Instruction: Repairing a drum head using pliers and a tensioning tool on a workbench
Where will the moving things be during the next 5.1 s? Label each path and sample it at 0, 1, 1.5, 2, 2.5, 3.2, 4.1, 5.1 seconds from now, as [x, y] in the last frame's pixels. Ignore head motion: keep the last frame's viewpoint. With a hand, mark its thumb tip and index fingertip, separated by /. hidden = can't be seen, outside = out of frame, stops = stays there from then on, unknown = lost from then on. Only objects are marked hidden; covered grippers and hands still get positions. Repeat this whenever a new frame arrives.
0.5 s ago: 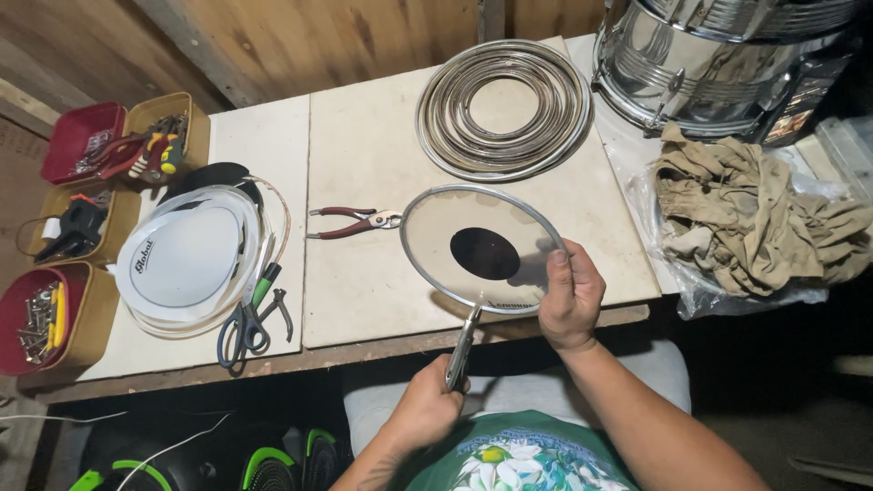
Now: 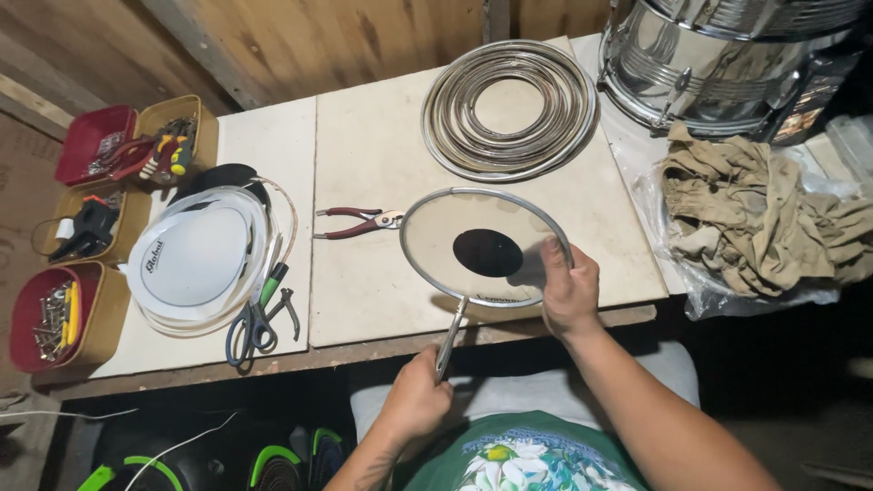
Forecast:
silver locking pliers: [449, 342] [454, 342] [457, 343] [460, 343] [464, 346] [471, 346] [478, 346] [457, 339]
left hand: [440, 387]/[445, 365] [444, 392]/[449, 379] [449, 390]/[455, 378] [456, 386]/[460, 377] [464, 394]/[469, 379] [463, 392]/[478, 381] [479, 387]/[483, 378] [454, 382]/[457, 371]
right hand: [549, 239]/[525, 258] [543, 242]/[521, 262] [544, 246]/[518, 265] [546, 244]/[519, 265] [548, 244]/[519, 266] [554, 250]/[550, 285] [558, 257]/[551, 290] [559, 242]/[529, 262]

